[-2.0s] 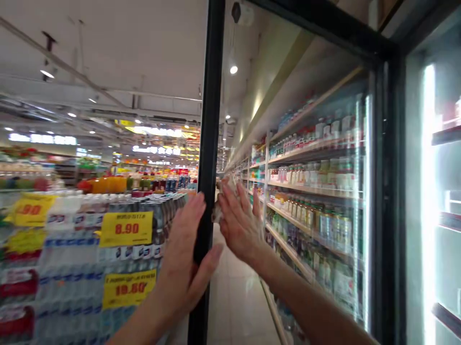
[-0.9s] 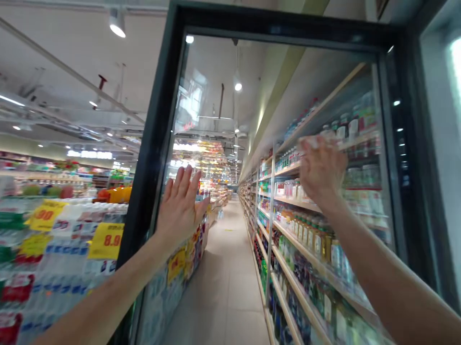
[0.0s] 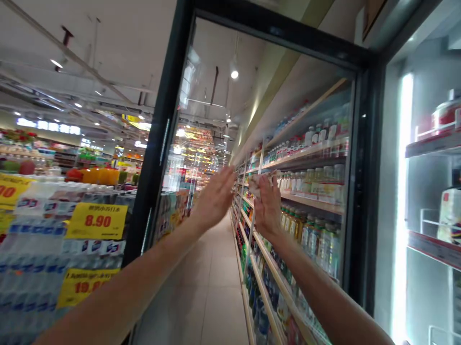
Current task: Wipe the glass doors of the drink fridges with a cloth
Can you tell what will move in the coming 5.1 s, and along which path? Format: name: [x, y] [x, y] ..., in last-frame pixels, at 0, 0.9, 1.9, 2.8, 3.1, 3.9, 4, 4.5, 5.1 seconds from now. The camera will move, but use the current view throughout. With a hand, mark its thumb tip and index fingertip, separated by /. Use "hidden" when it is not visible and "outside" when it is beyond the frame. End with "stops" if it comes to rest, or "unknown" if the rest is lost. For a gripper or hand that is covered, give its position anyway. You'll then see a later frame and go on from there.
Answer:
small whitish cloth: [259, 186] [222, 149] [247, 174] [241, 194] [238, 199] [229, 211] [227, 211] [192, 196] [214, 216]
left hand: [233, 192]/[237, 171] [223, 157]/[231, 144] [239, 183]/[249, 173] [232, 200]/[240, 188] unknown
right hand: [251, 200]/[255, 178] [281, 192]/[285, 174] [276, 195]/[280, 177] [275, 197]/[280, 179] [269, 209]/[276, 191] [264, 210]/[271, 192] stops

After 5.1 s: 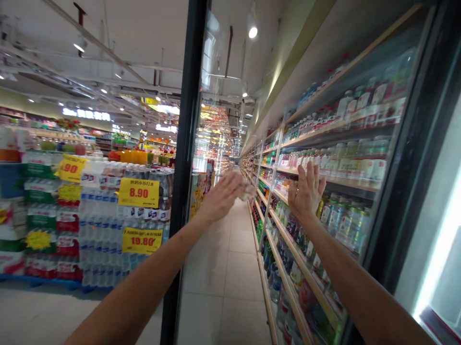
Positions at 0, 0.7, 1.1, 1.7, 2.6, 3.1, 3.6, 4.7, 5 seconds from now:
small whitish cloth: [241, 186] [265, 199] [247, 179] [231, 173] [270, 191] [247, 139] [253, 172] [234, 184] [234, 172]
left hand: [233, 192]/[244, 182] [251, 195]/[266, 188] [235, 187]/[247, 177] [230, 189]/[239, 177] [258, 187]/[274, 182] [253, 162]/[262, 148] [244, 176]/[255, 167] [228, 198]/[239, 187] [233, 195]/[245, 184]

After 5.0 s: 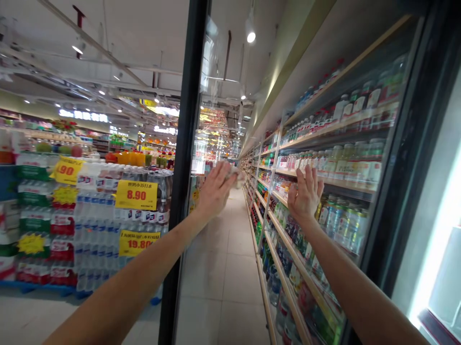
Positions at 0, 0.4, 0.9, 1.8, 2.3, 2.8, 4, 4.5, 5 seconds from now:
small whitish cloth: [233, 175] [242, 180] [243, 196] [238, 168] [268, 191] [244, 192] [292, 185] [318, 171] [347, 177]
left hand: [233, 198]/[244, 187] [235, 197]/[248, 188] [232, 198]/[244, 191] [238, 191]/[250, 180] [256, 193]/[268, 182] [245, 202]/[244, 176] [238, 195]/[238, 176] stops
right hand: [292, 186]/[298, 170] [292, 186]/[298, 170] [292, 186]/[298, 169] [292, 187]/[298, 170] [295, 187]/[299, 171] [251, 196]/[252, 179] [283, 190]/[286, 176] [313, 184]/[321, 163] [331, 187]/[341, 171]

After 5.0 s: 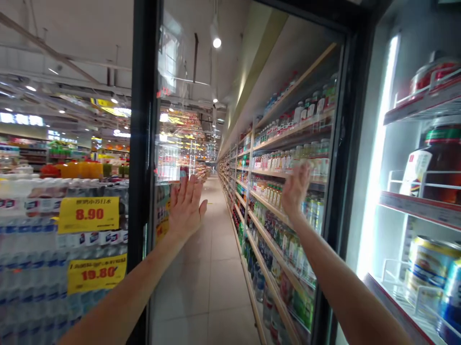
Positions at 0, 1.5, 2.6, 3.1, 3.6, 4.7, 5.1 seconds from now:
small whitish cloth: [300, 174] [263, 210] [308, 181] [288, 173] [252, 188] [304, 202] [297, 211]
left hand: [206, 201]/[202, 181] [210, 207]/[207, 188] [208, 207]/[205, 188] [208, 207]/[206, 188] [207, 208]/[205, 189] [206, 209]/[205, 191] [214, 228]/[216, 211]
right hand: [290, 184]/[295, 169] [263, 219]/[260, 206] [291, 183]/[297, 169] [282, 185]/[288, 170] [253, 198]/[252, 181] [290, 206]/[298, 192] [281, 219]/[284, 205]

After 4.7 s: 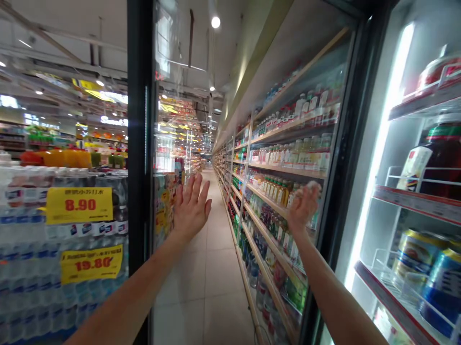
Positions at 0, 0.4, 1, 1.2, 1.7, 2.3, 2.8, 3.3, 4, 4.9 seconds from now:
small whitish cloth: [308, 195] [300, 203] [312, 209] [266, 216] [287, 213] [259, 205] [210, 240] [190, 228] [240, 234] [288, 220]
black-framed glass fridge door: [241, 190] [242, 193] [247, 194] [248, 193] [249, 193] [251, 193] [253, 194] [254, 194] [248, 195] [245, 194]
left hand: [210, 200]/[209, 182] [217, 219]/[221, 202] [217, 221]/[221, 203] unknown
right hand: [293, 198]/[301, 185] [283, 211]/[287, 197] [294, 216]/[303, 203] [268, 224]/[266, 210] [273, 222]/[275, 208] [256, 219]/[255, 204] [215, 242]/[200, 236] [192, 240]/[179, 232] [246, 236]/[239, 224] [285, 229]/[287, 215]

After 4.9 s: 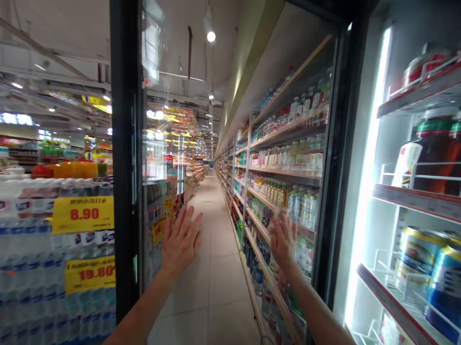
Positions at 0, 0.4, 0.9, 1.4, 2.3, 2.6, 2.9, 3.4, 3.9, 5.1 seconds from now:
small whitish cloth: [281, 222] [267, 222] [271, 209] [286, 196] [305, 188] [254, 193] [264, 174] [258, 167] [213, 162] [158, 178]
left hand: [199, 231]/[201, 214] [198, 230]/[201, 214] [197, 231]/[201, 213] [196, 232]/[200, 214] [198, 230]/[200, 213] [197, 230]/[200, 213] [198, 230]/[201, 213] [192, 207]/[195, 190] [179, 177]/[172, 155] [132, 178]/[129, 154]
right hand: [278, 231]/[279, 216] [271, 230]/[269, 215] [262, 221]/[262, 207] [268, 210]/[273, 195] [292, 194]/[297, 179] [257, 206]/[250, 192] [264, 188]/[262, 173] [263, 180]/[258, 164] [228, 169]/[215, 154] [173, 194]/[153, 184]

